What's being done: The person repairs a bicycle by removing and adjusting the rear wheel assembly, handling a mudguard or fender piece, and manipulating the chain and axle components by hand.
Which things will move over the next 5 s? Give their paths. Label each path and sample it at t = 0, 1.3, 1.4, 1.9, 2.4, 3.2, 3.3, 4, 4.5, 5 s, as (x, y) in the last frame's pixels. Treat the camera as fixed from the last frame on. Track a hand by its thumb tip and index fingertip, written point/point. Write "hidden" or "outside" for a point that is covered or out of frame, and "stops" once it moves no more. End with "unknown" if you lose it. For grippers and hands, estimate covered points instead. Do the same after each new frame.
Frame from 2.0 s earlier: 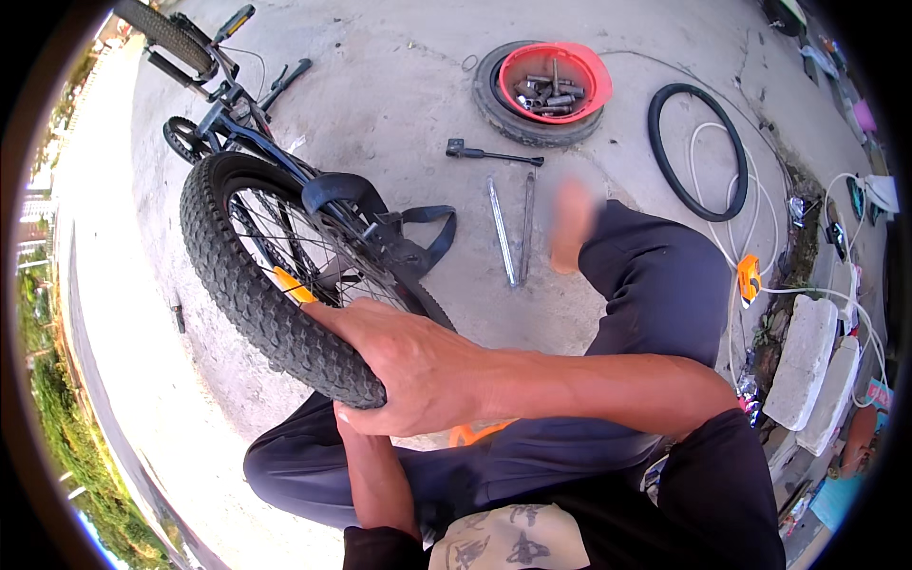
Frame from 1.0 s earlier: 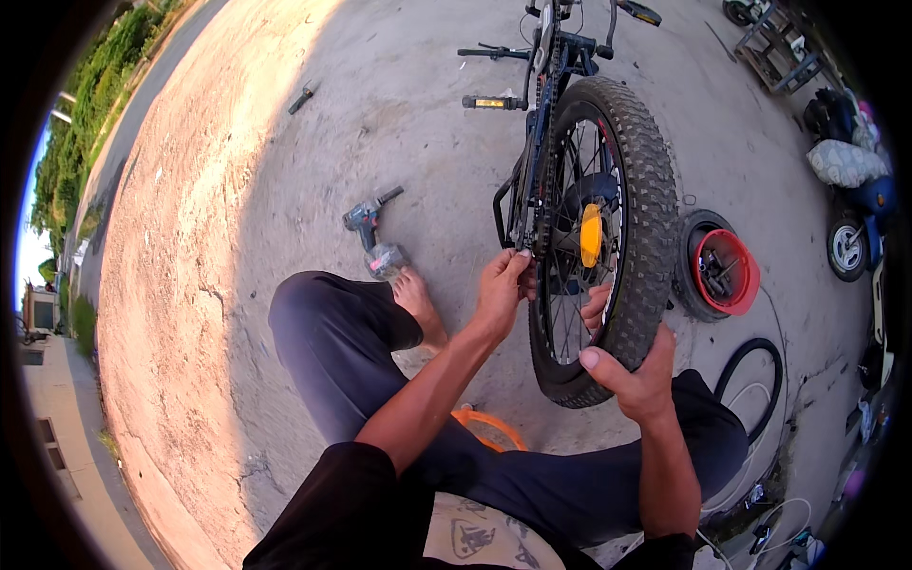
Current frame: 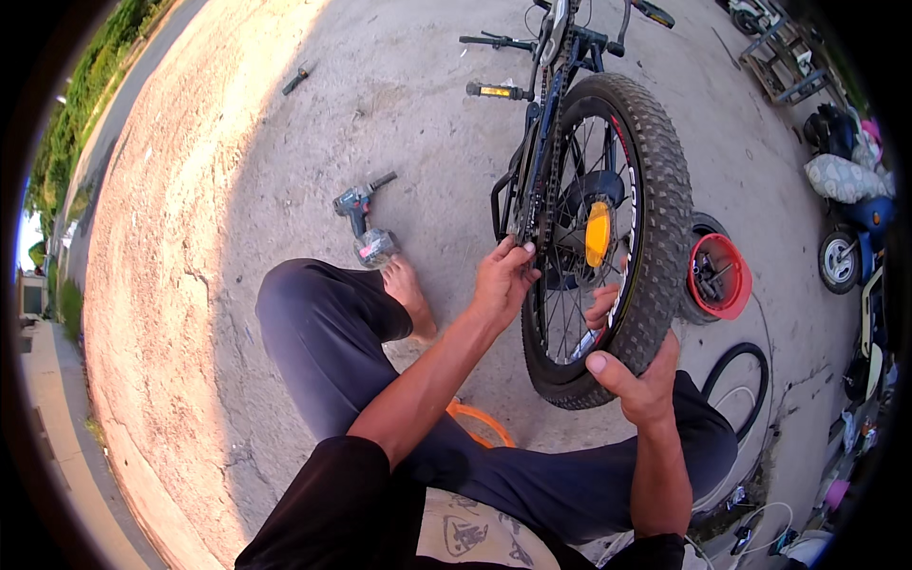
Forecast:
right hand: (590, 360)/(609, 305) (598, 358)/(619, 282) (597, 358)/(620, 276) (594, 360)/(611, 305) (602, 359)/(623, 268) (619, 361)/(639, 265) (620, 362)/(645, 263) (622, 361)/(645, 264) (626, 366)/(647, 266) (628, 372)/(650, 264)

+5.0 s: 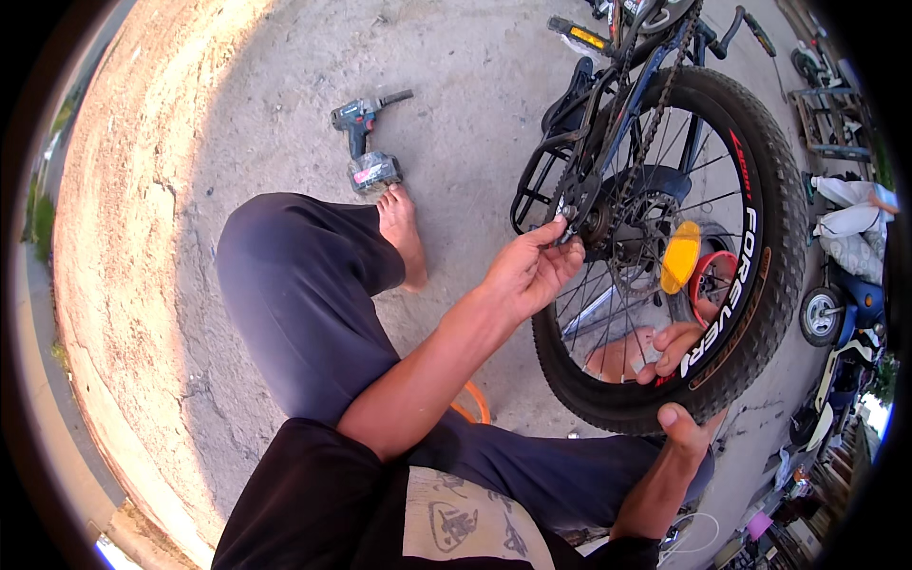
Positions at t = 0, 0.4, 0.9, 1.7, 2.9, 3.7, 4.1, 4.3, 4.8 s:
bicycle rear wheel with yellow reflector: (663, 247) (664, 246) (664, 247) (672, 254) (661, 253) (640, 229) (644, 217) (646, 217) (641, 227)
small metal axle nut: (564, 228) (567, 232) (566, 231) (550, 222) (547, 217) (528, 211) stops
left hand: (558, 220)/(565, 229) (565, 223)/(568, 229) (557, 218)/(564, 224) (548, 213)/(556, 225) (540, 205)/(550, 225) (526, 201)/(537, 221) (509, 209)/(539, 211) (500, 205)/(532, 207) (515, 197)/(528, 216)
right hand: (667, 413)/(708, 299) (666, 412)/(704, 303) (670, 411)/(709, 300) (649, 389)/(683, 294) (642, 378)/(662, 327) (621, 365)/(651, 306) (628, 369)/(661, 288) (634, 369)/(664, 294) (612, 368)/(649, 297)

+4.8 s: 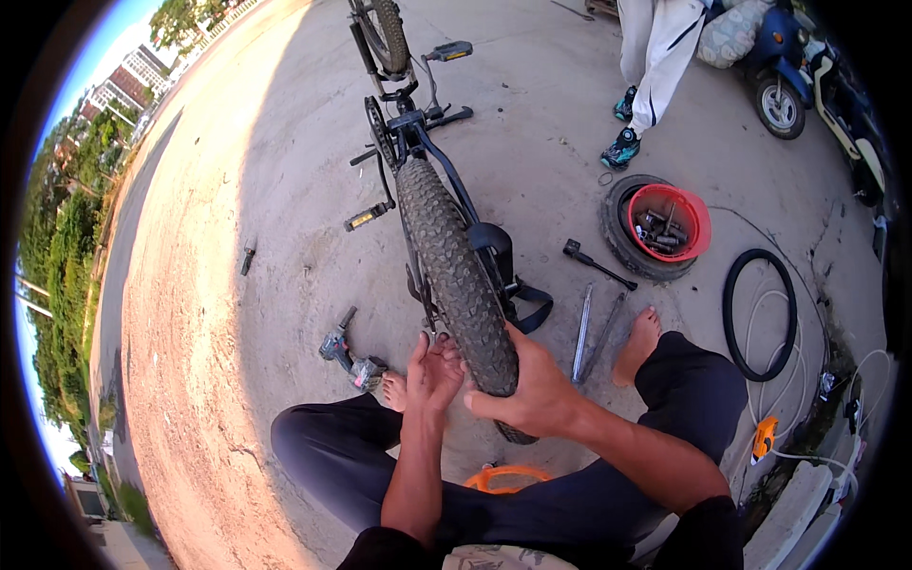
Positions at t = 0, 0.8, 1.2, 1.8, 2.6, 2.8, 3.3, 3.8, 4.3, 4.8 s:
bicycle rear wheel with yellow reflector: (463, 292) (486, 294) (486, 293) (488, 294) (458, 305) stops
small metal axle nut: (432, 338) (445, 331) (442, 333) (432, 321) (410, 325) (416, 349) hidden hidden hidden hidden
left hand: (421, 334)/(437, 338) (437, 327)/(450, 330) (436, 327)/(447, 334) (429, 319)/(435, 316) (412, 329)/(411, 317) (415, 348)/(418, 341) (466, 378)/(474, 378) (486, 407)/(489, 414) (537, 431)/(532, 438) (576, 474)/(566, 478)
right hand: (465, 399)/(464, 337) (491, 393)/(489, 346) (492, 388)/(491, 340) (493, 393)/(489, 348) (480, 371)/(497, 297) (604, 253)/(578, 233) (646, 257)/(630, 240) (705, 243)/(692, 226) (748, 246)/(720, 216) (716, 181)/(692, 168)

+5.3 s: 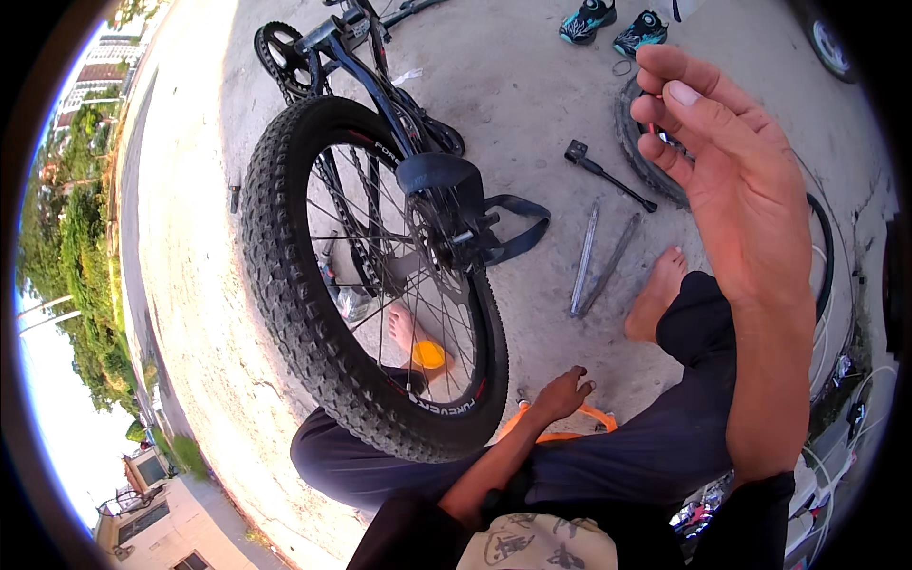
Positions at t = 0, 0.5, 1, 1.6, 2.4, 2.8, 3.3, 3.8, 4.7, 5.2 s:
bicycle rear wheel with yellow reflector: (375, 278) (375, 278) (387, 282) (392, 282) (395, 287) (398, 305) stops
flat black rubber inner tube: (473, 204) (473, 204) (473, 204) (473, 204) (490, 195) (544, 232) (661, 363) (452, 207) (455, 314) (563, 300)
left hand: (590, 382)/(579, 372) (525, 388)/(485, 367) (468, 400)/(419, 395) (468, 403)/(423, 401) (491, 414)/(411, 415) (564, 397)/(502, 366) (332, 328)/(413, 227) (189, 126)/(224, 101) (183, 172)/(247, 149) (584, 356)/(577, 311)
right hand: (687, 89)/(642, 63) (557, 136)/(520, 102) (574, 139)/(530, 100) (487, 173)/(472, 129) (436, 145)/(434, 119) (490, 135)/(439, 86) (707, 415)/(520, 215) (530, 280)/(509, 273) (494, 320)/(422, 348) (551, 179)/(474, 147)

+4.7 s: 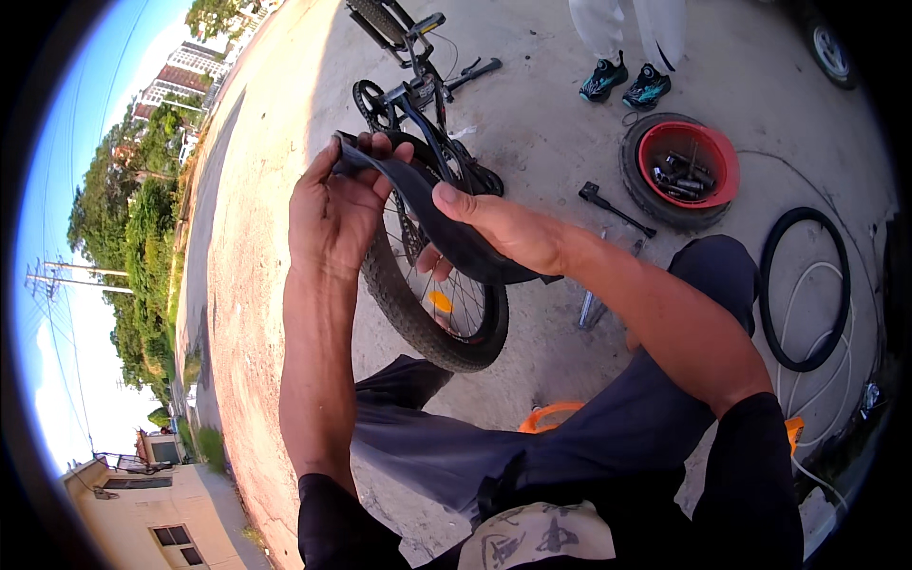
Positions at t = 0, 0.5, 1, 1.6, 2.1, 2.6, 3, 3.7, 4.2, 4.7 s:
flat black rubber inner tube: (436, 217) (503, 220) (426, 200) (503, 234) (493, 243) (473, 250) (509, 251) (431, 219) (459, 316) (470, 275)
left hand: (331, 142)/(359, 141) (508, 251)/(524, 250) (343, 150)/(366, 139) (446, 234)/(446, 205) (415, 282)/(405, 261) (393, 291)/(380, 272) (481, 274)/(456, 244) (411, 395)/(384, 378) (485, 484)/(484, 480) (482, 407)/(474, 388)
right hand: (435, 187)/(422, 243) (464, 147)/(447, 146) (456, 252)/(459, 250) (503, 239)/(503, 238) (519, 275)/(517, 269) (488, 326)/(446, 287) (477, 354)/(428, 332) (525, 179)/(528, 194) (466, 200)/(500, 180) (429, 179)/(427, 163)

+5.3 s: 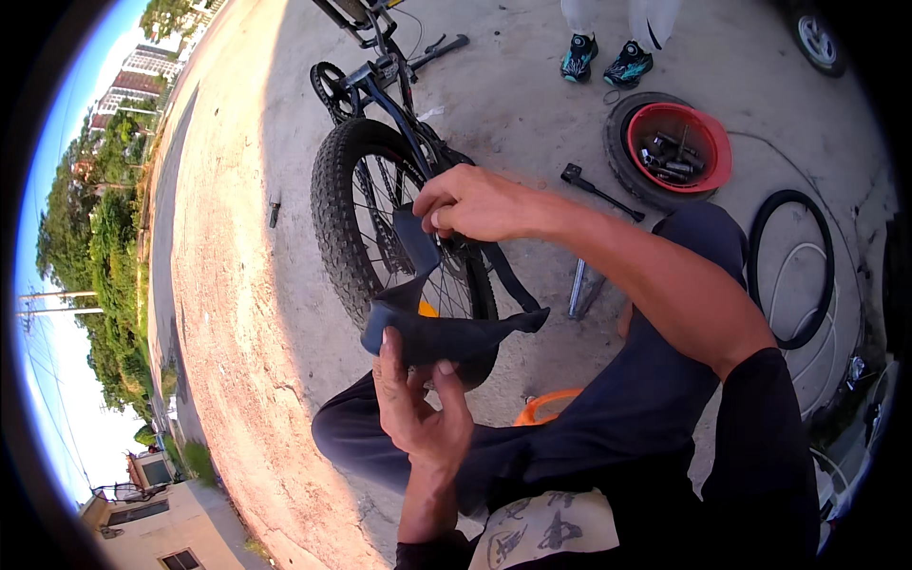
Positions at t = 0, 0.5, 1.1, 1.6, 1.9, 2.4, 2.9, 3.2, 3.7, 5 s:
bicycle rear wheel with yellow reflector: (402, 252) (402, 252) (402, 252) (402, 252) (402, 252) (402, 252) (402, 252) (402, 252) (405, 258) (360, 276)
flat black rubber inner tube: (442, 321) (411, 215) (502, 219) (486, 221) (489, 217) (517, 178) (535, 147) (525, 156) (489, 192) (541, 198)
left hand: (433, 363)/(381, 331) (357, 194)/(303, 148) (481, 255)/(474, 231) (446, 257)/(457, 253) (452, 260)/(464, 258) (555, 308)/(561, 331) (548, 308)/(533, 291) (546, 379)/(525, 349) (460, 358)/(392, 361) (510, 388)/(473, 372)
right hand: (443, 218)/(426, 214) (516, 322)/(488, 298) (485, 223)/(467, 214) (473, 239)/(464, 231) (476, 246)/(474, 236) (507, 185)/(515, 175) (515, 149)/(513, 146) (511, 163)/(508, 163) (485, 227)/(492, 221) (564, 255)/(558, 225)

